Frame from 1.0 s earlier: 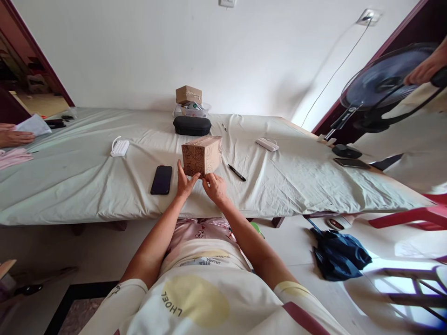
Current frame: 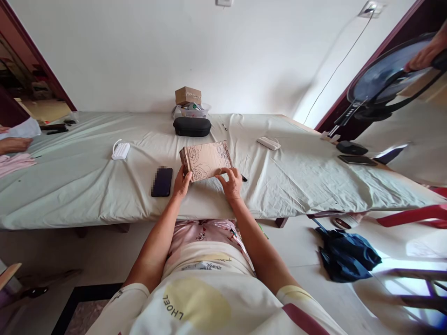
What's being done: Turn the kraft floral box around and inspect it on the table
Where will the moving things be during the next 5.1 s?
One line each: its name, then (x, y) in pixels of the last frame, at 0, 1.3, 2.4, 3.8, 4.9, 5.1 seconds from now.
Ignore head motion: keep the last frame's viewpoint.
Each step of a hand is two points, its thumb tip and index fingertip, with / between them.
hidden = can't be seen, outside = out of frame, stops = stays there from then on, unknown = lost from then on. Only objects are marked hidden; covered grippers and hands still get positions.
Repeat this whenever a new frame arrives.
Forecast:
left hand: (189, 171)/(187, 162) (192, 174)/(188, 167) (203, 179)/(180, 162) (196, 175)/(184, 164) (199, 178)/(198, 169) (198, 176)/(196, 169)
right hand: (217, 173)/(220, 170) (228, 173)/(227, 172) (211, 177)/(229, 166) (212, 186)/(209, 181) (223, 177)/(223, 168) (223, 177)/(223, 170)

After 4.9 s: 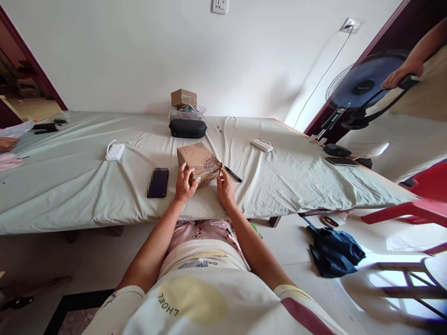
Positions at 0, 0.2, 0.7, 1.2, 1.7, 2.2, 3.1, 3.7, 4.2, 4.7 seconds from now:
left hand: (195, 179)/(194, 170) (194, 177)/(192, 170) (188, 174)/(187, 169) (190, 173)/(185, 173) (189, 176)/(186, 176) (189, 180)/(190, 184) (191, 180)/(192, 184) (187, 192)/(188, 191) (185, 170)/(173, 159) (174, 171)/(172, 165)
right hand: (219, 177)/(219, 169) (219, 177)/(219, 170) (220, 176)/(220, 173) (217, 178)/(221, 165) (213, 182)/(220, 164) (211, 184)/(210, 177) (214, 181)/(214, 179) (213, 169)/(210, 169) (203, 179)/(208, 170) (204, 180)/(205, 169)

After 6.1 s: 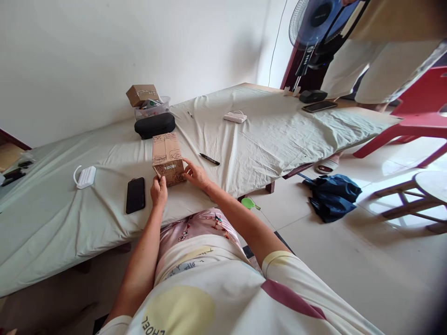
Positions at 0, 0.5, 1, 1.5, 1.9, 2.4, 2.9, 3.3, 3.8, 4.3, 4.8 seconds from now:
right hand: (184, 174)/(180, 157) (184, 177)/(180, 163) (185, 176)/(185, 175) (186, 176)/(185, 176) (184, 178)/(186, 176) (184, 175)/(186, 175) (185, 175)/(185, 173) (187, 170)/(186, 169) (185, 170)/(187, 168) (183, 178)/(188, 174) (184, 177)/(189, 175)

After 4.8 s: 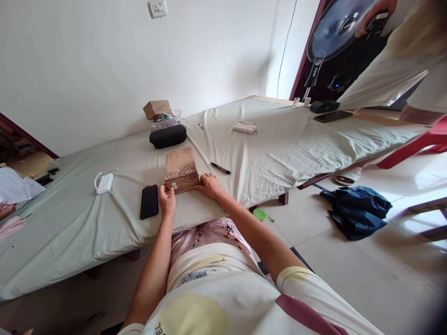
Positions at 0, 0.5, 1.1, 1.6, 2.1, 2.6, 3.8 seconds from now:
left hand: (171, 187)/(168, 185) (170, 187)/(168, 185) (171, 187)/(169, 185) (177, 187)/(166, 178) (176, 189)/(175, 186) (176, 191)/(176, 190) (175, 192)/(176, 191)
right hand: (194, 186)/(199, 184) (194, 186)/(199, 184) (196, 184)/(200, 183) (205, 169)/(206, 172) (196, 183)/(197, 180) (195, 187)/(198, 185) (185, 167)/(184, 163)

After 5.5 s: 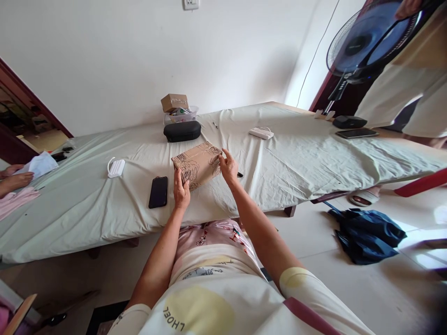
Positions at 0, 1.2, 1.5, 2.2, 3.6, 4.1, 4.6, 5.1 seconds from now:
left hand: (186, 180)/(178, 168) (190, 183)/(172, 171) (193, 180)/(168, 172) (180, 180)/(173, 172) (181, 185)/(173, 171) (180, 185)/(176, 177) (185, 186)/(173, 175) (197, 184)/(171, 174)

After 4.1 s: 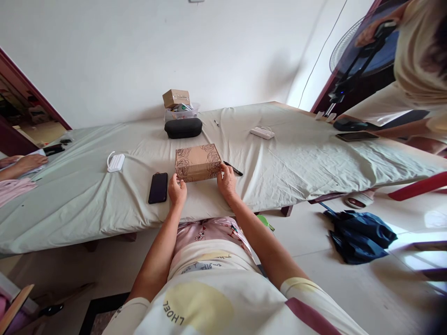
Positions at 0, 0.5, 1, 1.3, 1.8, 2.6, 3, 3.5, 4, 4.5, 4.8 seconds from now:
left hand: (180, 181)/(176, 173) (185, 182)/(173, 171) (197, 181)/(171, 170) (195, 178)/(168, 169) (182, 176)/(173, 170) (179, 176)/(181, 174) (181, 177)/(181, 175) (189, 176)/(177, 169) (199, 175)/(174, 166) (188, 171)/(173, 168) (180, 171)/(175, 168)
right hand: (220, 173)/(219, 163) (215, 178)/(218, 163) (205, 175)/(219, 159) (206, 175)/(218, 158) (222, 167)/(224, 161) (219, 164)/(218, 166) (217, 174)/(218, 167) (213, 175)/(218, 162) (205, 174)/(217, 157) (213, 168)/(217, 158) (218, 166)/(218, 163)

